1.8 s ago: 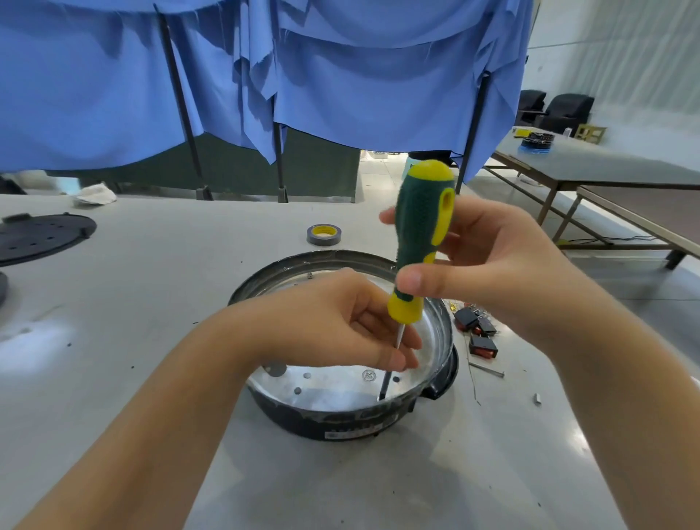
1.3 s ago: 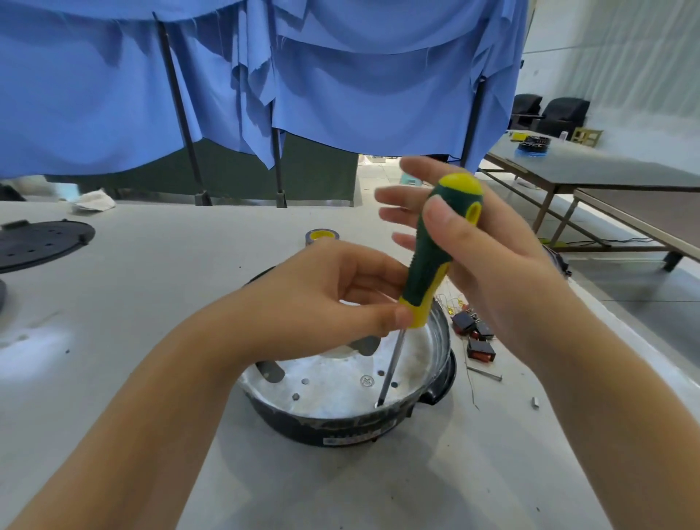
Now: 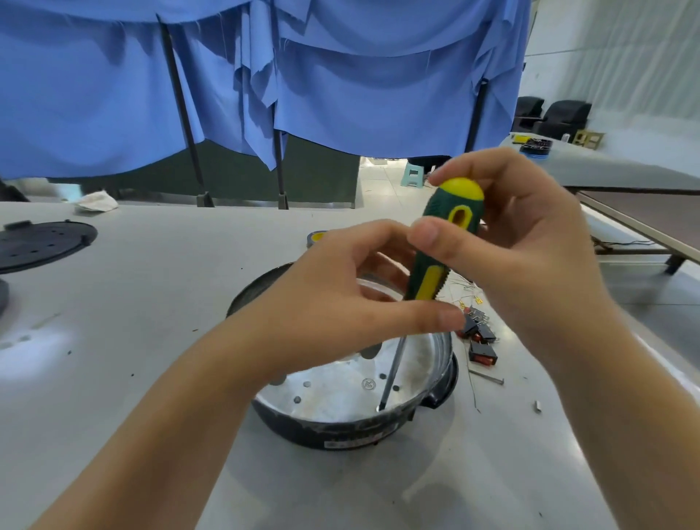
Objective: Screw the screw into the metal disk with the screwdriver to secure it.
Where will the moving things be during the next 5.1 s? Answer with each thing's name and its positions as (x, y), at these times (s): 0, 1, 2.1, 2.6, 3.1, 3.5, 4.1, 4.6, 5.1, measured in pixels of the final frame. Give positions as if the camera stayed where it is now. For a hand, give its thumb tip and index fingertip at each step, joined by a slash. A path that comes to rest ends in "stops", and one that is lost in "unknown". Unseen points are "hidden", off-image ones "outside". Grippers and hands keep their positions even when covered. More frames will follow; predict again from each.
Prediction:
green and yellow screwdriver: (427, 282) (420, 276) (411, 276) (409, 276) (414, 278) (413, 280) (412, 280) (424, 281) (436, 285)
left hand: (458, 315)/(443, 258) (424, 289)/(440, 264) (416, 284)/(426, 262) (413, 287)/(430, 253) (437, 294)/(422, 254) (403, 287)/(435, 254) (368, 415)/(348, 386) stops
right hand: (404, 228)/(428, 184) (451, 205)/(419, 152) (441, 221)/(405, 164) (438, 215)/(403, 161) (411, 215)/(423, 174) (428, 228)/(406, 169) (434, 209)/(413, 182) (419, 205)/(419, 172) (422, 194)/(460, 198)

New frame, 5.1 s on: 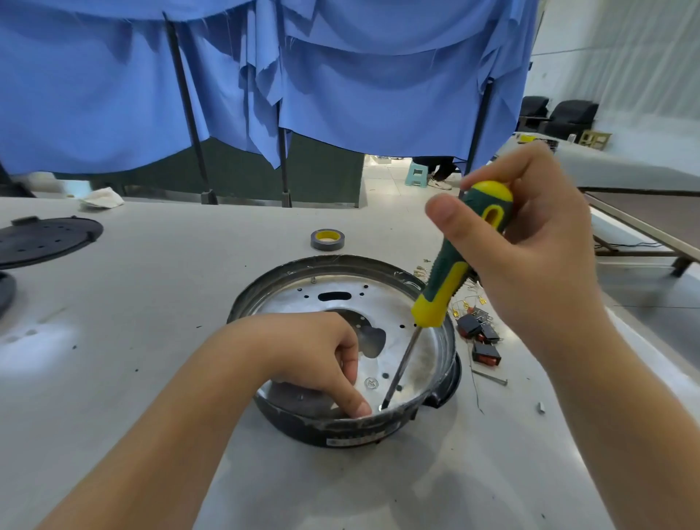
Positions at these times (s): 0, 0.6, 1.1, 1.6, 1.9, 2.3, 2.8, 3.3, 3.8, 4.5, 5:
green and yellow screwdriver: (442, 284) (445, 285) (423, 281) (417, 281) (417, 284) (417, 286) (416, 283) (408, 284) (416, 282) (416, 280) (524, 291)
left hand: (373, 415)/(349, 381) (373, 416)/(350, 382) (373, 414)/(349, 383) (375, 413)/(351, 382) (374, 413)/(351, 382) (375, 413)/(349, 381) (375, 414)/(347, 380) (376, 413)/(347, 380) (375, 413)/(347, 380) (376, 411)/(351, 380) (371, 354)/(359, 336)
right hand: (429, 192)/(467, 196) (428, 229)/(425, 186) (435, 230)/(404, 166) (431, 214)/(397, 169) (439, 232)/(412, 179) (414, 237)/(417, 184) (409, 212)/(405, 156) (379, 236)/(411, 174) (432, 200)/(407, 175) (422, 203)/(424, 184) (516, 187)/(522, 197)

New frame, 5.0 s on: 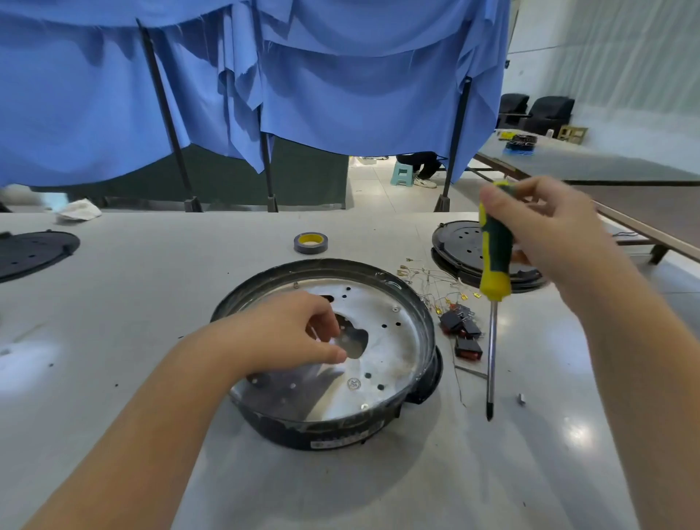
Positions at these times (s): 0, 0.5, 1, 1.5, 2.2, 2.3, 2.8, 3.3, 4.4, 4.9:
green and yellow screwdriver: (495, 286) (466, 357) (453, 382) (445, 383) stops
round black housing with metal disk: (326, 352) (324, 353) (319, 355) (318, 354) (331, 353) (331, 354) (329, 358) (328, 356) (332, 304) (342, 314)
small silver nut: (521, 399) (521, 399) (521, 399) (521, 399) (521, 399) (521, 399) (516, 406) (512, 413) (429, 311) (433, 316)
left hand: (353, 355)/(341, 338) (354, 351)/(324, 366) (345, 342)/(321, 357) (280, 287)/(267, 246) (231, 307)/(230, 318) (230, 307)/(230, 321) (222, 324)/(227, 336) (234, 318)/(228, 330) (239, 317)/(246, 326) (259, 341)/(268, 349)
right hand: (484, 185)/(492, 194) (424, 285)/(443, 294) (417, 320)/(426, 321) (401, 325)/(418, 331) (413, 300)/(422, 308) (419, 308)/(435, 318) (500, 403)/(518, 384) (507, 404)/(500, 389) (433, 303)/(432, 296) (437, 303)/(439, 300)

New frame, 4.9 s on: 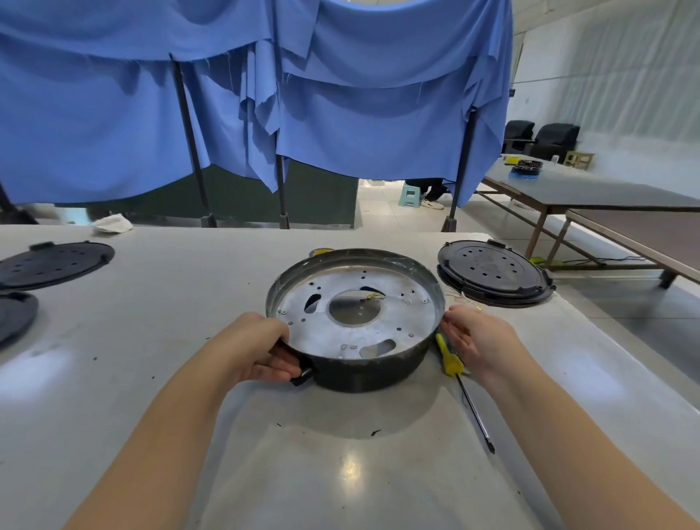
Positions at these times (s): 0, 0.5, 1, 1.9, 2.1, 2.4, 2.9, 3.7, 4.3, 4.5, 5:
round black housing with metal disk: (355, 319) (357, 321) (351, 315) (334, 267) (343, 271) (350, 276) (351, 275) (361, 276) (332, 254) (327, 259) (319, 297)
small silver nut: (437, 318) (440, 322) (431, 325) (395, 339) (393, 338) (392, 326) (327, 280) hidden hidden hidden hidden
left hand: (280, 342)/(287, 351) (318, 311)/(298, 294) (365, 348)/(354, 352) (277, 264)/(298, 276) (274, 265)/(299, 270) (278, 271)/(309, 268) (278, 269)/(313, 271) (290, 272)/(319, 274) (294, 265)/(296, 288) (304, 272)/(294, 294) (344, 319)/(328, 322)
right hand: (441, 312)/(443, 309) (440, 328)/(440, 321) (429, 334)/(435, 323) (399, 345)/(403, 338) (397, 342)/(404, 337) (397, 328)/(406, 325) (329, 284)/(345, 282) (335, 291)/(345, 294) (344, 301)/(338, 304) (343, 311)/(331, 316) (367, 366)/(345, 357)

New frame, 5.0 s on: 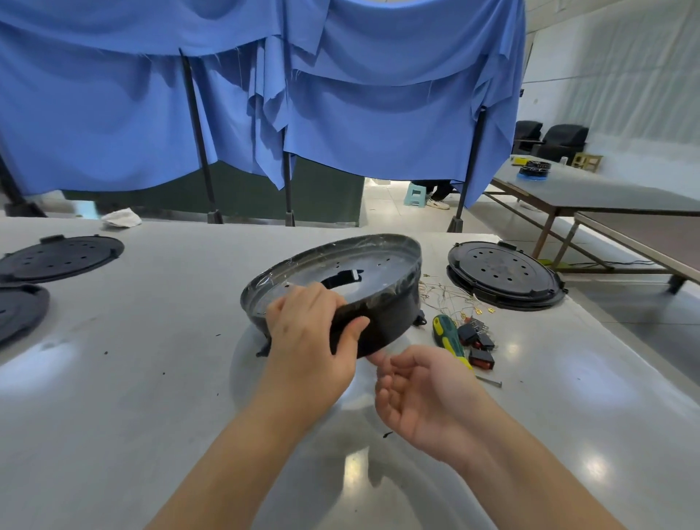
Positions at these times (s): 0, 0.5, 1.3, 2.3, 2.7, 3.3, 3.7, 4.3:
round black housing with metal disk: (334, 296) (334, 317) (349, 328) (343, 329) (343, 332) (344, 333) (345, 333) (352, 353)
long silver screw: (489, 380) (489, 380) (489, 380) (489, 380) (490, 377) (485, 377) (491, 327) (395, 377)
left hand: (358, 319)/(343, 322) (374, 345)/(358, 347) (394, 365)/(371, 369) (385, 372)/(362, 381) (387, 374)/(366, 382) (388, 373)/(367, 382) (390, 376)/(369, 383) (362, 359)/(342, 371)
right hand: (380, 368)/(358, 357) (408, 344)/(374, 378) (414, 367)/(385, 377) (481, 369)/(484, 368) (491, 376)/(489, 367) (487, 367)/(494, 363) (493, 323)/(491, 325) (396, 366)/(393, 362)

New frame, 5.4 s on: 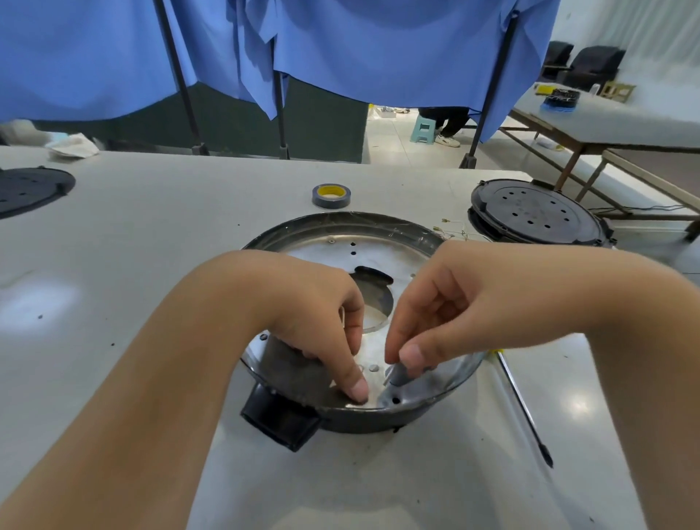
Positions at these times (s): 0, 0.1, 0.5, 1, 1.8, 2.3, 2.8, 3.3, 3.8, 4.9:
green and yellow screwdriver: (502, 358) (502, 358) (502, 358) (502, 358) (502, 358) (502, 358) (502, 358) (488, 344) (516, 336) (509, 231)
long silver screw: (390, 375) (395, 379) (408, 385) (399, 397) (397, 398) (396, 399) hidden hidden hidden hidden
left hand: (372, 398)/(352, 352) (370, 392)/(352, 353) (370, 386)/(353, 354) (369, 372)/(354, 352) (374, 361)/(352, 352) (386, 365)/(356, 355) (409, 390)/(367, 365) (407, 391)/(363, 366) (409, 390)/(364, 365) (402, 390)/(366, 370)
right hand: (398, 361)/(385, 364) (404, 355)/(389, 367) (406, 363)/(400, 378) (389, 388)/(384, 391) (387, 394)/(382, 401) (383, 384)/(394, 377) (485, 282)/(503, 293) (467, 305)/(485, 303) (483, 293)/(494, 302) (491, 166)/(458, 117)

